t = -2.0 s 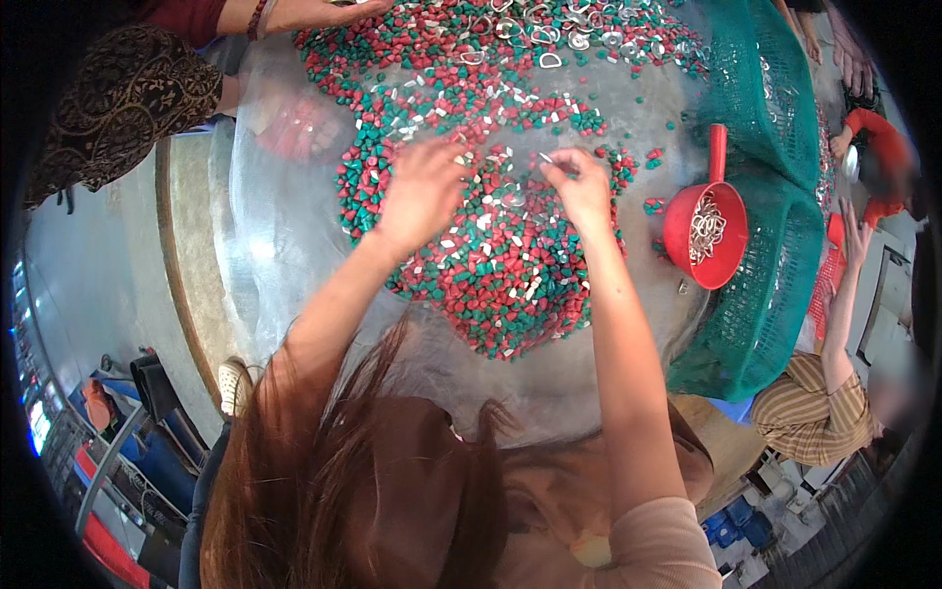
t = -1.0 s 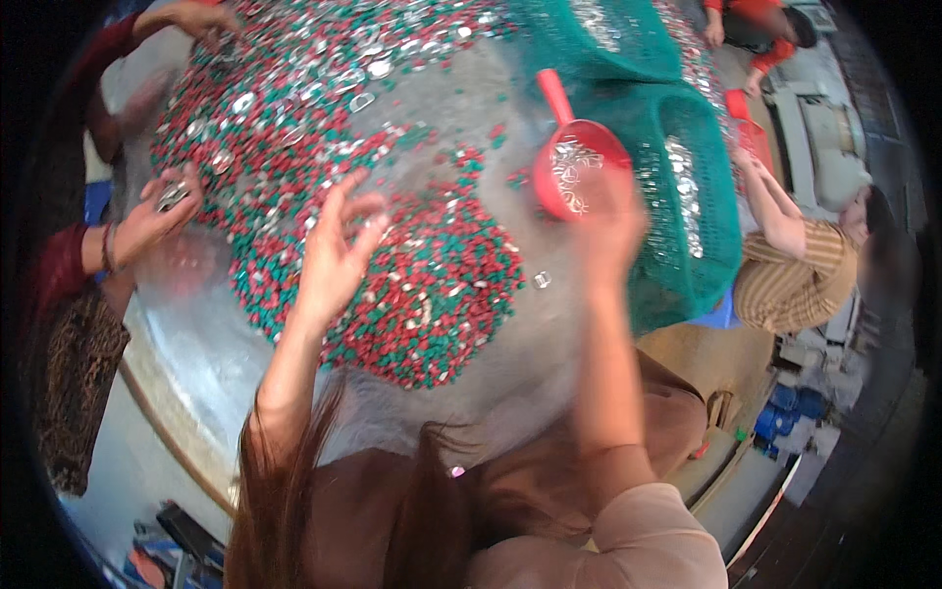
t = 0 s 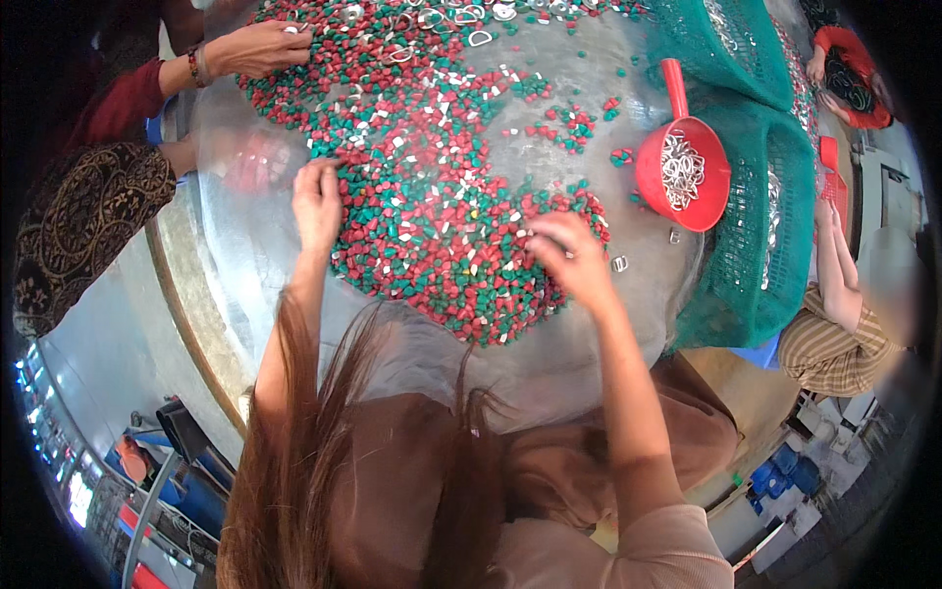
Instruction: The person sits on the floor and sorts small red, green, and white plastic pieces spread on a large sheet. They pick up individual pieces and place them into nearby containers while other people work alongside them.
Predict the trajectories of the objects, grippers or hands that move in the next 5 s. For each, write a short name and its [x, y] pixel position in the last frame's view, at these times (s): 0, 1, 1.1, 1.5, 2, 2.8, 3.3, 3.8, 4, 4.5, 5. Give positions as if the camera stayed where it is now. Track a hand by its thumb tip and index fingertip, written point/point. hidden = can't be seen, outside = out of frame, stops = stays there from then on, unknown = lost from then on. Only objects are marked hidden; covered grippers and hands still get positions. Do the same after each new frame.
pile of red, green and white pellets: [449, 243] [454, 245] [453, 250] [463, 237] [458, 225] [463, 222] [488, 227] [488, 227] [488, 227] [488, 227] [496, 222]
round silver disc: hidden hidden hidden hidden hidden hidden hidden [588, 21] [588, 21] [551, 98] [542, 152]
left hand: [337, 168]/[341, 161] [465, 212]/[475, 200] [461, 234]/[473, 229] [420, 232]/[427, 217] [386, 157]/[381, 127] [432, 142]/[434, 131] [448, 98]/[455, 74] [442, 113]/[450, 88] [442, 115]/[450, 88] [441, 113]/[449, 88] [413, 113]/[424, 86]
right hand: [528, 251]/[525, 233] [467, 106]/[470, 91] [439, 156]/[441, 146] [502, 291]/[479, 266] [522, 146]/[524, 114] [465, 133]/[469, 117] [582, 28]/[588, 17] outside/[637, 3] outside [522, 49]/[517, 37] [573, 215]/[577, 202]

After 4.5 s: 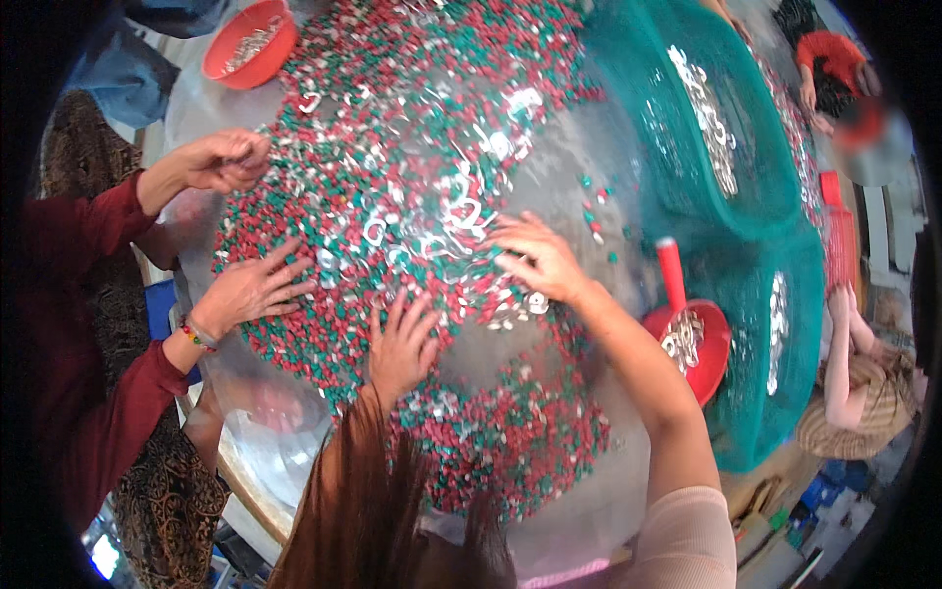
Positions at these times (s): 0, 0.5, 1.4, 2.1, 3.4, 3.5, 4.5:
small rectangular metal buckle: [620, 438] [620, 438] [606, 417] [660, 423] [749, 207] hidden hidden
round silver disc: [537, 303] [528, 385] stops
left hand: [431, 343]/[433, 314] [404, 365]/[407, 336] [382, 385]/[386, 362] [398, 363]/[406, 340] [385, 394]/[400, 372] [389, 382]/[403, 360] [328, 318]/[344, 316]
right hand: [498, 263]/[490, 243] [565, 441]/[568, 431] [608, 428]/[623, 415] [654, 446]/[662, 433] [750, 225]/[754, 201] [762, 190]/[767, 165] [473, 318]/[458, 277]

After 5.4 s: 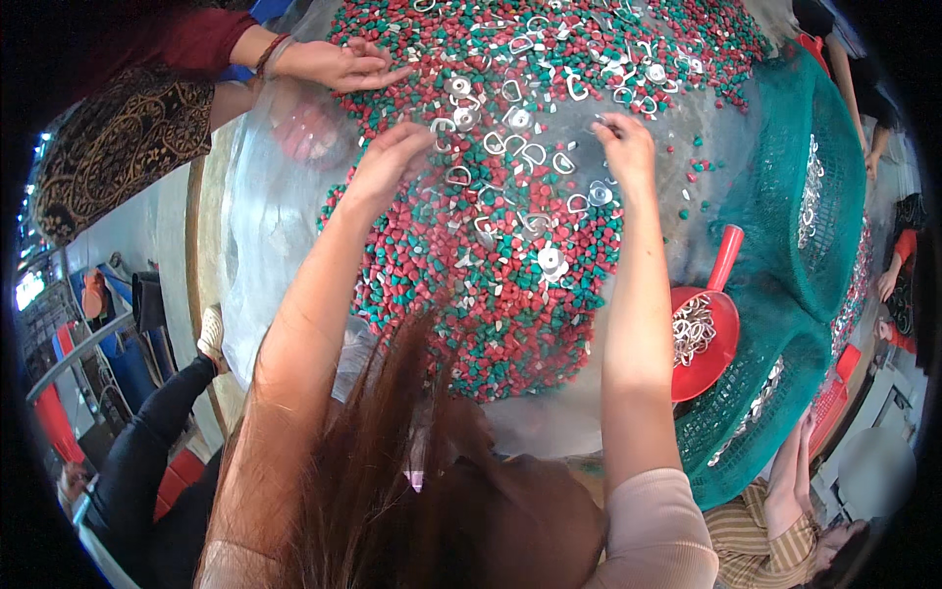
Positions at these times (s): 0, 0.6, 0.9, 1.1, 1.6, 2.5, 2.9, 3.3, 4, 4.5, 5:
round silver disc: [551, 261] [551, 261] [551, 261] [551, 261] [551, 261] [551, 261] [551, 261] [551, 261] [551, 261] [552, 255] [548, 239]
round silver disc: [599, 193] [599, 193] [599, 193] [599, 193] [599, 193] [599, 193] [599, 193] [599, 193] [599, 186] [571, 271] [580, 269]
bunch of silver D-rings: hidden [613, 170] [567, 205] [572, 209] [526, 226] [532, 190] [532, 207] [618, 247] hidden hidden hidden
left hand: [433, 137]/[432, 140] [459, 168]/[467, 160] [538, 202]/[540, 192] [542, 203]/[543, 186] [516, 203]/[518, 198] [460, 158]/[460, 160] [497, 199]/[494, 191] [542, 205]/[542, 197] [543, 221]/[524, 205] [548, 260]/[550, 240] [551, 258]/[543, 239]
right hand: [595, 126]/[598, 117] [606, 169]/[618, 169] [600, 191]/[575, 183] [565, 195]/[561, 197] [548, 194]/[527, 195] [520, 191]/[526, 185] [536, 187]/[522, 198] [637, 234]/[627, 227] [597, 188]/[605, 173] [560, 269]/[573, 260] [597, 262]/[588, 245]

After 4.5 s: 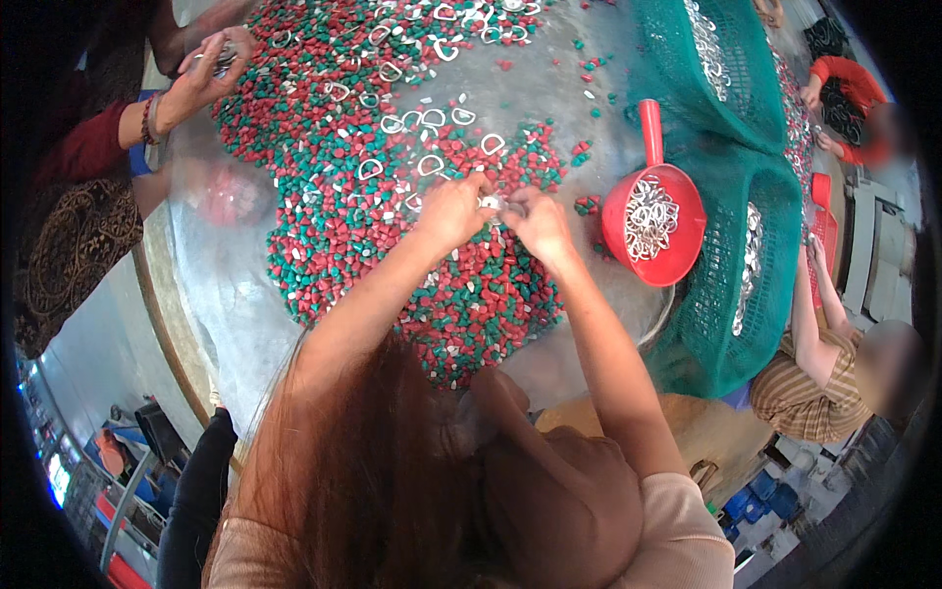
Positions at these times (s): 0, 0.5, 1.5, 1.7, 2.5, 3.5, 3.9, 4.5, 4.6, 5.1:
round silver disc: [490, 203] [474, 186] [567, 206] [574, 210] hidden hidden hidden hidden hidden hidden
round silver disc: [514, 209] [517, 200] [567, 211] [574, 215] hidden hidden hidden hidden hidden hidden
bunch of silver D-rings: hidden hidden hidden hidden hidden [436, 158] [469, 159] [692, 171] [789, 238] hidden
left hand: [488, 209]/[483, 191] [486, 202]/[472, 190] [427, 200]/[431, 183] [419, 204]/[420, 186] [354, 138]/[357, 129] [335, 121]/[350, 119] [413, 177]/[403, 168] [389, 160]/[384, 148] [402, 158]/[396, 147] [437, 169]/[428, 161]
right hand: [505, 214]/[513, 201] [531, 188]/[517, 178] [569, 181]/[555, 165] [584, 192]/[566, 172] [787, 251]/[804, 248] [442, 151]/[458, 148] [480, 141]/[478, 138] [697, 194]/[690, 185] [784, 248]/[779, 242] [544, 145]/[547, 133]

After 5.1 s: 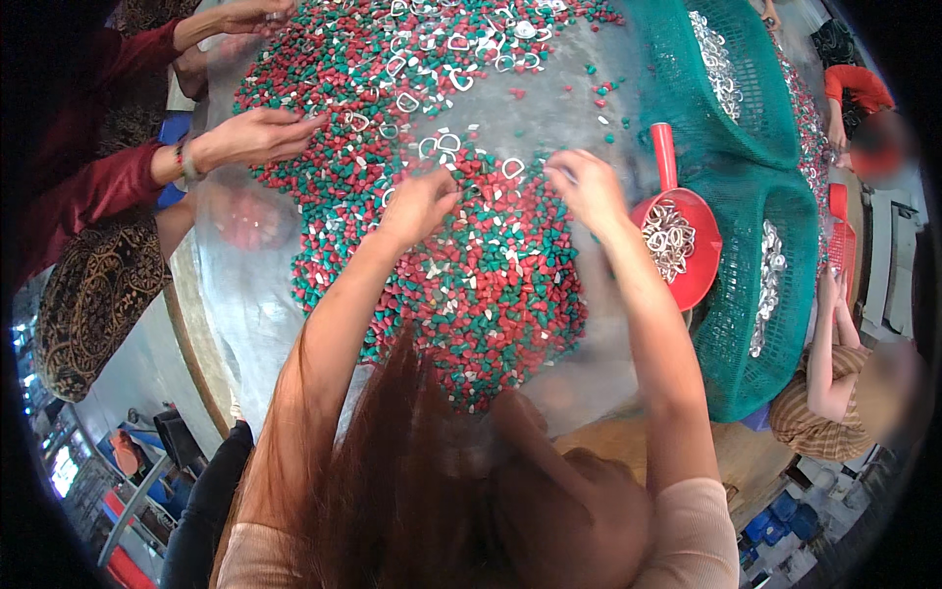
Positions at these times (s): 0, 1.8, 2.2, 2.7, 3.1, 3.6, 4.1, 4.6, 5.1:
pile of red, green and white pellets: [471, 287] [471, 287] [471, 287] [471, 287] [471, 287] [471, 287] [471, 287] [463, 292] [439, 305]
bunch of silver D-rings: hidden [537, 173] [501, 155] [470, 151] [447, 148] [429, 215] [695, 247] hidden hidden
silver D-ring: hidden [430, 174] [380, 170] hidden hidden hidden hidden hidden hidden
left hand: [455, 199]/[446, 191] [419, 182]/[410, 166] [376, 152]/[387, 150] [388, 133]/[375, 136] [368, 145]/[376, 153] [381, 192]/[382, 193] [663, 211]/[655, 201] [432, 261]/[440, 231] [438, 236]/[444, 221]
right hand: [559, 174]/[561, 162] [533, 177]/[537, 172] [489, 135]/[478, 138] [459, 143]/[460, 136] [456, 150]/[464, 144] [425, 230]/[434, 218] [680, 247]/[683, 238] [504, 179]/[494, 166] [475, 154]/[470, 135]

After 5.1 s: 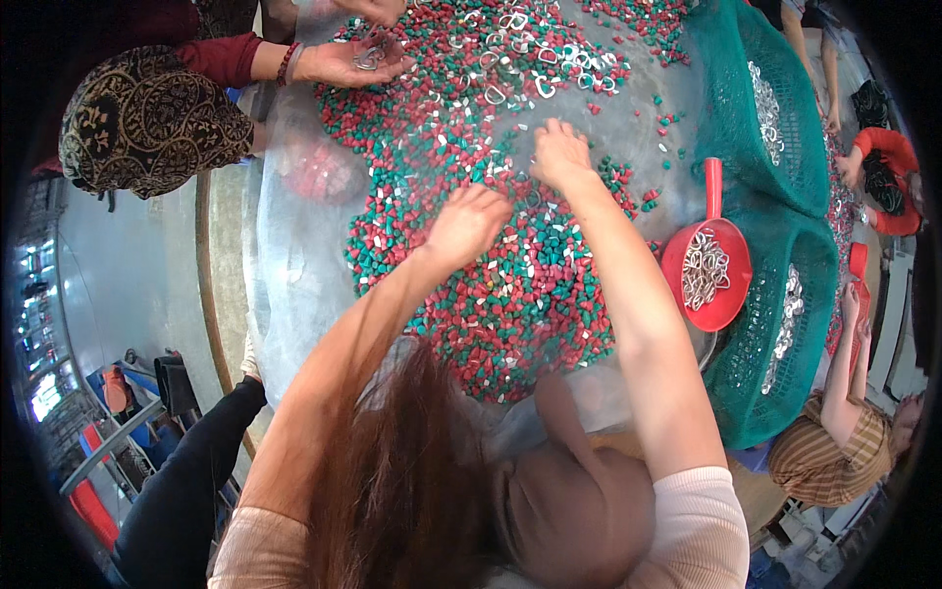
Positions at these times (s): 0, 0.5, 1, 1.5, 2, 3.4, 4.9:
pile of red, green and white pellets: [493, 287] [477, 268] [477, 268] [503, 283] [487, 284] [498, 291] [498, 291]
silver D-ring: [525, 193] [524, 187] [523, 181] [727, 266] hidden hidden hidden
left hand: [498, 225]/[506, 212] [533, 201]/[533, 191] [514, 199]/[509, 192] [492, 235]/[493, 219] [458, 319]/[466, 312] [478, 224]/[463, 164] [461, 140]/[460, 145]
right hand: [540, 159]/[538, 141] [579, 186]/[587, 183] [547, 191]/[550, 176] [723, 253]/[731, 249] [506, 223]/[509, 201] [533, 155]/[517, 136] [528, 172]/[538, 164]

